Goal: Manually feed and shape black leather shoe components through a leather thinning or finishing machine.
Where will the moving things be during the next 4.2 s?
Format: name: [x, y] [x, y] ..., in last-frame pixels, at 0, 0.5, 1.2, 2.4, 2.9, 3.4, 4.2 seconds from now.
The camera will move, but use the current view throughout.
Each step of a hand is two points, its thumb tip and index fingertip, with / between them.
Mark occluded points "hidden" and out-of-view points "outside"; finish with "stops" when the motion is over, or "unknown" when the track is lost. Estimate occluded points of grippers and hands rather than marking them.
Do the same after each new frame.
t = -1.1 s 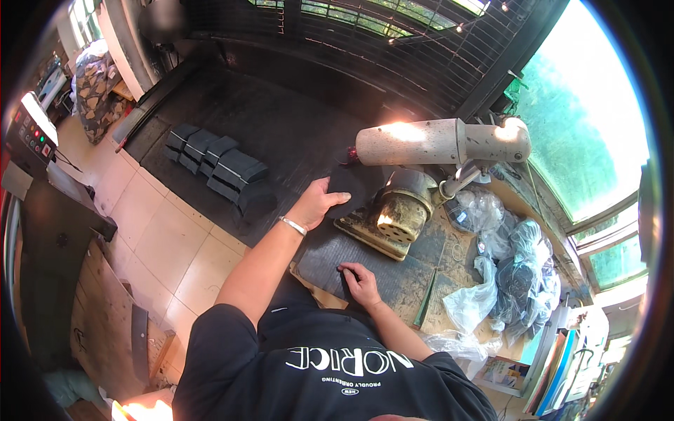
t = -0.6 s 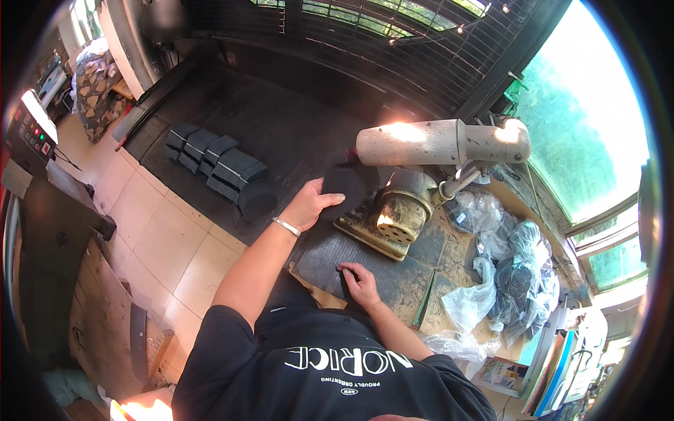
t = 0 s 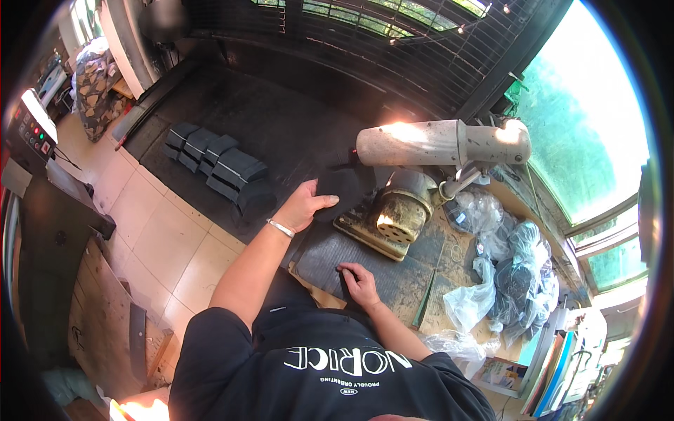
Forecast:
stack of black leather shoe pieces: [338, 189] [334, 189] [332, 192] [357, 176] [346, 176] [340, 178] [332, 180]
left hand: [336, 199]/[341, 185] [329, 197]/[335, 182] [323, 204]/[333, 189] [358, 179]/[362, 172] [345, 183]/[348, 173] [341, 187]/[346, 177] [329, 192]/[333, 173]

